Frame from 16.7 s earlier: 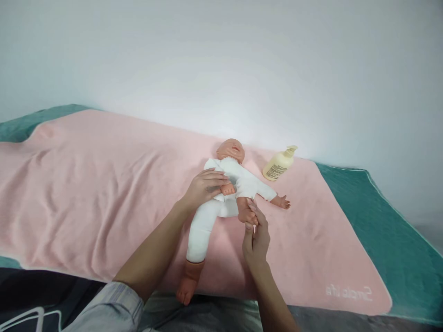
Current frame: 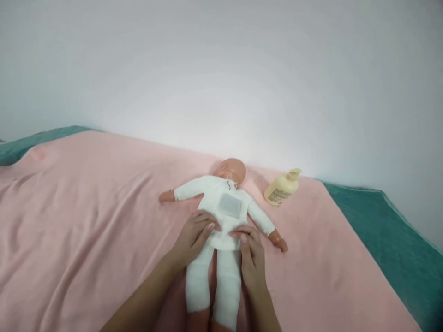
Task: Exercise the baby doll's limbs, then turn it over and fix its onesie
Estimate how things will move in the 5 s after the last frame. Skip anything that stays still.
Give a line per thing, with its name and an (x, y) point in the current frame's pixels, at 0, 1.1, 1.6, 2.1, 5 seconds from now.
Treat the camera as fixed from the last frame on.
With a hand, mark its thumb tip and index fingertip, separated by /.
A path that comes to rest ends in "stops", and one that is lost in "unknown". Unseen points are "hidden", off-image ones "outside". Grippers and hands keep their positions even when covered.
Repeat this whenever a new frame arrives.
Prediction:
left hand: (213, 223)/(222, 231) (214, 224)/(223, 218) (220, 209)/(223, 215) (223, 193)/(221, 201) unknown
right hand: (243, 234)/(230, 234) (240, 235)/(234, 223) (249, 213)/(238, 213) (235, 196)/(229, 203) (231, 223)/(227, 234)

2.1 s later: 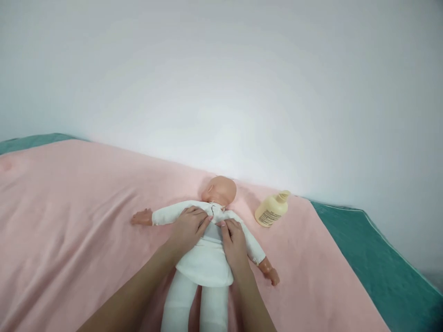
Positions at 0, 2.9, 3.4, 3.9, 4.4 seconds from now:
right hand: (225, 220)/(218, 228) (218, 253)/(214, 266) (226, 247)/(217, 245) (232, 243)/(222, 244) (223, 213)/(217, 222)

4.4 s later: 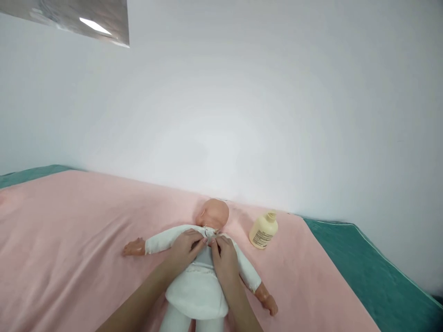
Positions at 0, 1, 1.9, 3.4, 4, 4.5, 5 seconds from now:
left hand: (207, 237)/(203, 247) (205, 239)/(208, 239) (184, 328)/(193, 305) (194, 282)/(201, 279) (204, 260)/(202, 267) (203, 243)/(207, 243) (204, 246)/(209, 239)
right hand: (215, 235)/(209, 245) (214, 242)/(209, 237) (215, 303)/(206, 315) (220, 271)/(208, 277) (224, 267)/(212, 268) (219, 239)/(211, 244) (214, 246)/(210, 240)

